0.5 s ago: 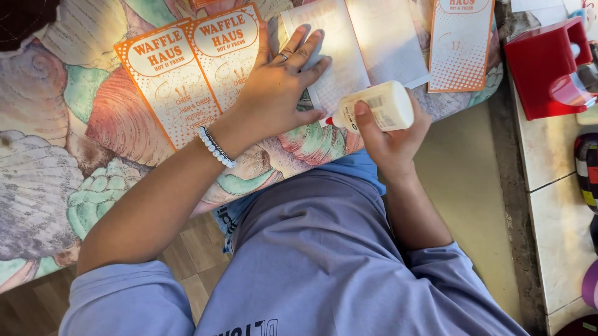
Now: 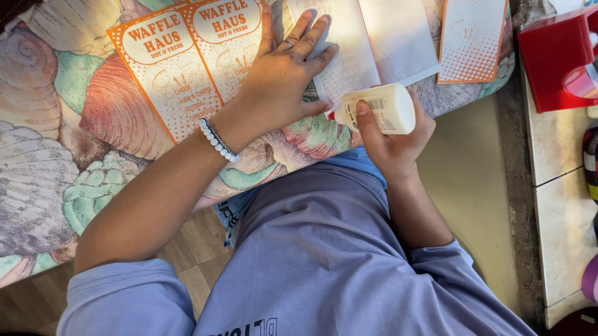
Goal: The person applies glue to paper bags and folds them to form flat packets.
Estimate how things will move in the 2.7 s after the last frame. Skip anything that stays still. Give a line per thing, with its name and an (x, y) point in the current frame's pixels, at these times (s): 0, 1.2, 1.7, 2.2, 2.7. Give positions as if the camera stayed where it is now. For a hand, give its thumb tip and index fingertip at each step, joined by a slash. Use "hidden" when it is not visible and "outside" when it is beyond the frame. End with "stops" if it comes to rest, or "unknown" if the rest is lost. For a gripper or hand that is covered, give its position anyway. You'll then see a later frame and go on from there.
white glue bottle with red tip: (377, 110) (413, 93) (418, 99) (415, 102) (471, 86)
right hand: (364, 102)/(379, 94) (398, 84)/(414, 84) (406, 87)/(422, 89) (405, 87)/(423, 87) (462, 72)/(480, 76)

